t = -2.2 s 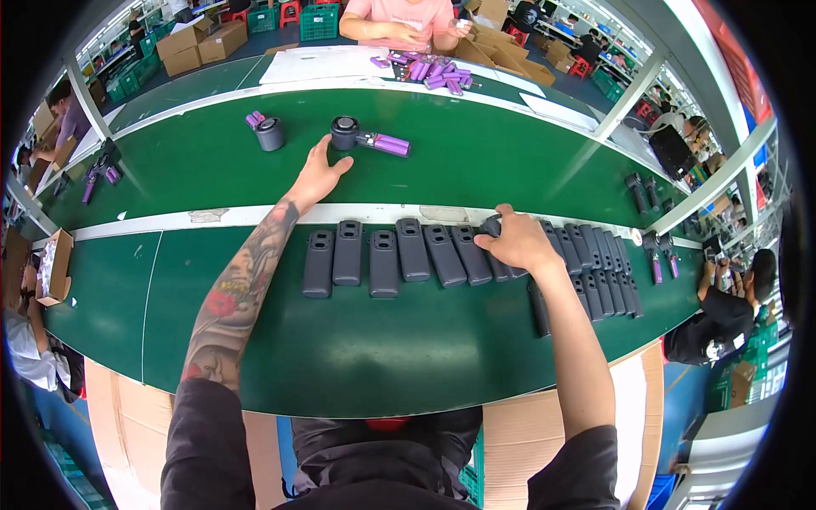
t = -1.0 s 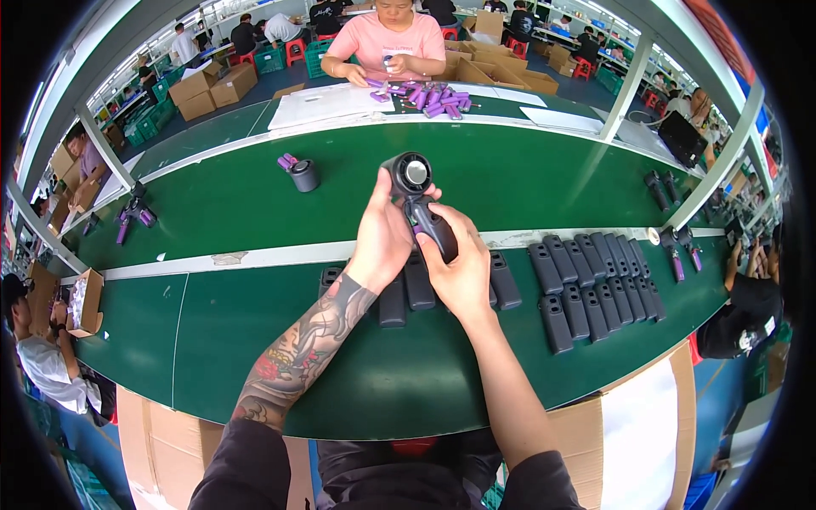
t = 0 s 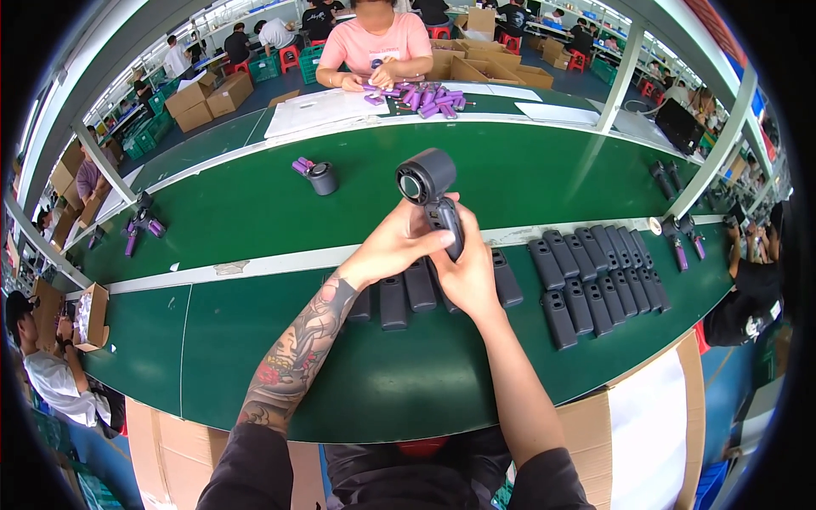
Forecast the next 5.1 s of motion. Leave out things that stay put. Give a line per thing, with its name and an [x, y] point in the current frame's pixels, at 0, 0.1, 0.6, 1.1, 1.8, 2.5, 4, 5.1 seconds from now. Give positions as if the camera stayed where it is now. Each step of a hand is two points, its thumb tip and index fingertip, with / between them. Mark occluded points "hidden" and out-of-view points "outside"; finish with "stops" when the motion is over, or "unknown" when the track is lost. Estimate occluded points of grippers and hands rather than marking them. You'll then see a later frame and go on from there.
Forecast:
handheld fan with purple battery: [433, 199] [430, 199] [461, 213] [562, 181] stops
handheld fan with purple battery: [316, 176] [316, 176] [316, 176] [340, 169] [280, 208] [356, 214] [422, 219] [488, 177]
dark gray handle cover: [446, 228] [445, 228] [468, 237] [565, 194] stops
dark gray handle cover: [360, 303] [360, 303] [360, 303] [360, 303] [320, 339] [384, 241] [436, 246] [487, 193]
dark gray handle cover: [362, 290] [362, 290] [362, 290] [362, 290] [362, 290] [362, 290] [362, 290] [342, 312]
left hand: [441, 230]/[446, 193] [451, 237]/[455, 211] [394, 188]/[384, 176] [369, 179]/[340, 165] [250, 196]/[268, 190] [336, 188]/[362, 180] [363, 209]/[383, 218] [243, 217]/[220, 211]
right hand: [438, 250]/[448, 208] [437, 249]/[443, 205] [459, 236]/[447, 223] [410, 252]/[411, 227] [337, 358]/[324, 334] [393, 274]/[388, 231] [432, 244]/[414, 229] [342, 341]/[337, 320]

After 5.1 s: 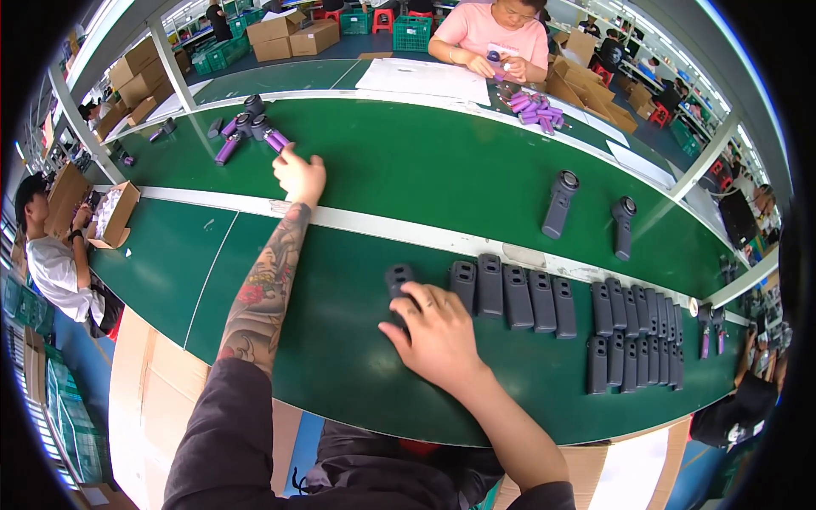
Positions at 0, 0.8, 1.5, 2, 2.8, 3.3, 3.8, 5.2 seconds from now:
handheld fan with purple battery: [268, 134] [282, 133] [472, 201] [511, 214] [524, 224] [533, 242] [612, 214] [612, 214]
handheld fan with purple battery: [235, 140] [235, 140] [235, 140] [235, 140] [235, 140] [235, 140] [293, 136] [500, 227]
dark gray handle cover: [402, 291] [388, 312] [508, 249] [509, 247] [524, 260] [533, 259] [611, 228] [611, 228]
dark gray handle cover: [462, 287] [462, 287] [462, 287] [462, 287] [462, 287] [462, 287] hidden [484, 254]
left hand: [313, 158]/[291, 145] [292, 150]/[277, 143] [452, 191]/[468, 200] [477, 215]/[495, 209] [500, 255]/[506, 222] [395, 174]/[397, 165] [284, 156]/[268, 148] [463, 229]/[480, 211]
right hand: [396, 323]/[399, 299] [387, 331]/[381, 305] [483, 265]/[500, 231] [481, 263]/[495, 229] [479, 270]/[503, 229] [525, 248]/[512, 237] [434, 299]/[444, 280] [472, 266]/[493, 231]

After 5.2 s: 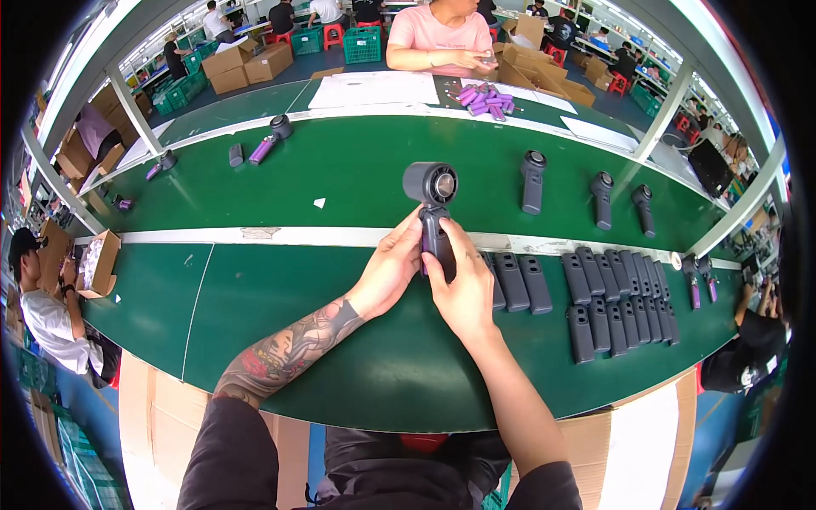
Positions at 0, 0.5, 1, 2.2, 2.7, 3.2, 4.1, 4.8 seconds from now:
handheld fan with purple battery: [433, 214] [428, 211] [432, 212] [431, 225] [415, 171] [500, 174] stops
handheld fan with purple battery: [272, 138] [272, 138] [272, 138] [272, 138] [272, 138] [329, 130] [436, 209] [426, 216]
dark gray handle cover: [439, 245] [434, 245] [440, 243] [437, 249] [415, 189] [505, 188] stops
dark gray handle cover: hidden hidden hidden hidden [413, 263] [395, 268] [435, 242] [433, 246]
left hand: [417, 225]/[433, 205] [432, 237]/[433, 202] [435, 247]/[435, 210] [427, 242]/[437, 222] [413, 171]/[410, 166] [321, 153]/[309, 144] [409, 215]/[431, 208] [439, 256]/[439, 219]
right hand: [433, 258]/[446, 222] [433, 262]/[440, 219] [428, 268]/[443, 216] [431, 259]/[444, 239] [409, 290]/[404, 261] [402, 288]/[394, 258] [430, 258]/[443, 226] [431, 272]/[438, 222]

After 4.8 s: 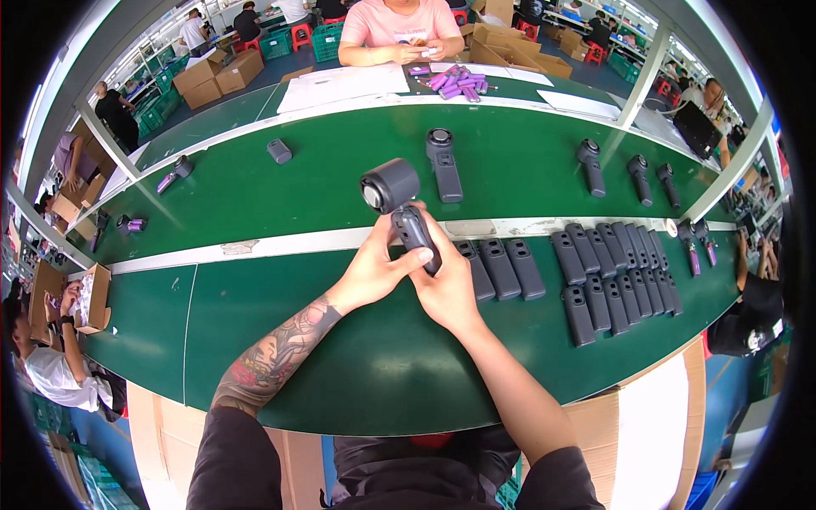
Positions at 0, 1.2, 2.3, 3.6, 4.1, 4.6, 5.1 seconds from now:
handheld fan with purple battery: [402, 212] [426, 156] stops
dark gray handle cover: [417, 240] [423, 171] stops
dark gray handle cover: [279, 150] [298, 145] [444, 276] [475, 303] stops
white foam sheet: hidden hidden [676, 460] [618, 453] [627, 465] [636, 471] [666, 475]
left hand: [422, 250]/[417, 212] [318, 161]/[309, 141] [411, 312]/[433, 297] [508, 419]/[520, 425] [512, 415]/[522, 420] stops
right hand: [416, 267]/[417, 215] [392, 283]/[386, 260] [528, 373]/[527, 371] outside outside outside unknown

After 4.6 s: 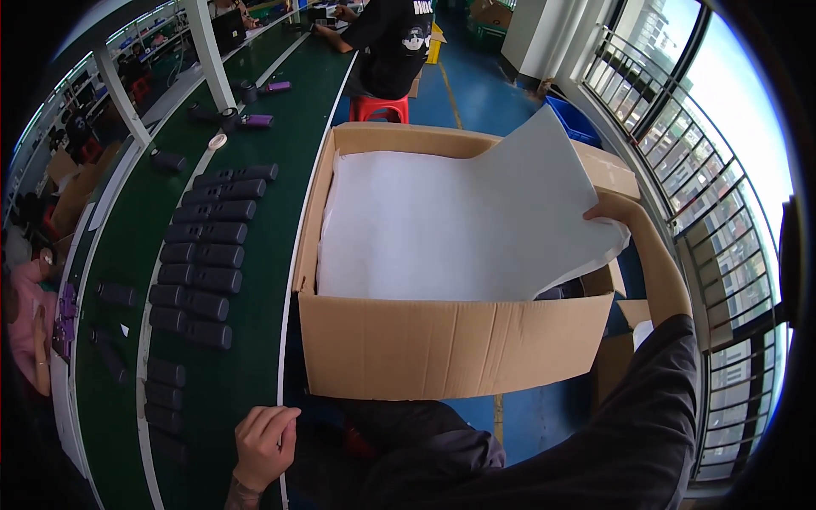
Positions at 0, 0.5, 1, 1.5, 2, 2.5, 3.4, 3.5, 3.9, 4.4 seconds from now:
white foam sheet: [465, 223] [486, 187] [554, 157] [672, 251] [686, 367] [665, 390] [662, 365] stops
left hand: [288, 422]/[295, 414] [289, 423]/[296, 415] [289, 424]/[297, 416] [331, 395]/[344, 389] [529, 335]/[553, 302] [547, 325]/[565, 290] [548, 323]/[564, 290] [553, 325]/[569, 292] [550, 321]/[566, 290] [549, 315]/[551, 293]
right hand: [587, 220]/[582, 204] [621, 201]/[618, 197] [671, 241]/[661, 231] [683, 340]/[680, 327] [654, 413]/[650, 403] [631, 412]/[632, 417] [547, 358]/[542, 357] [518, 377]/[515, 375] [500, 408]/[495, 406] [469, 426]/[466, 423]

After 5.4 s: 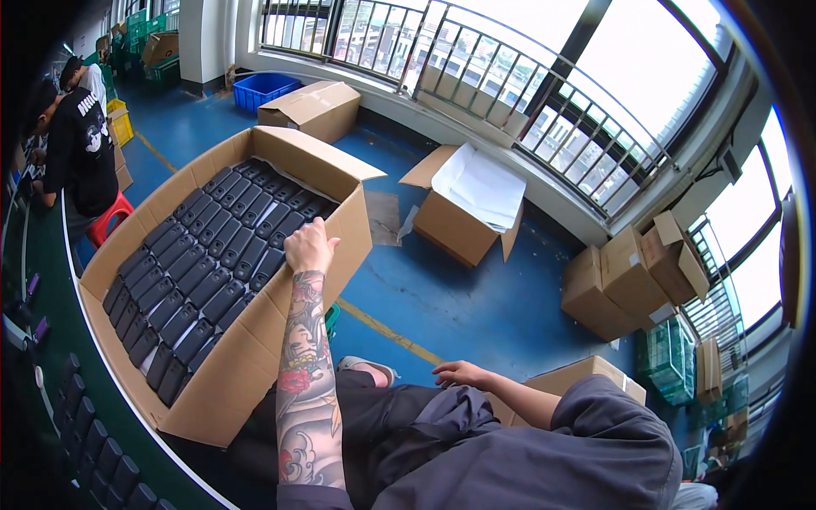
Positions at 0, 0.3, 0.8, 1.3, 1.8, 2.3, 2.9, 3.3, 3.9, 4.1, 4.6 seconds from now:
white foam sheet: [482, 186] [482, 186] [482, 186] [482, 186] [482, 186] [475, 196] [465, 195] [471, 188] [472, 196] [471, 201] [468, 202]
left hand: [334, 239]/[316, 233] [328, 241]/[310, 235] [327, 238]/[307, 235] [323, 257]/[303, 249] [279, 299]/[264, 287] [241, 317]/[219, 321] [229, 338]/[199, 342] [231, 350]/[194, 346] [232, 352]/[188, 355] [232, 352]/[187, 356] [225, 360]/[179, 364]
right hand: [440, 376]/[433, 376] [430, 360]/[422, 361] [357, 345]/[347, 344] [486, 266]/[484, 265] [510, 235]/[515, 242] [494, 231]/[503, 233] [492, 241]/[494, 240] [431, 177]/[444, 176] [440, 204]/[443, 193] [439, 211]/[438, 201] [439, 214]/[435, 215]

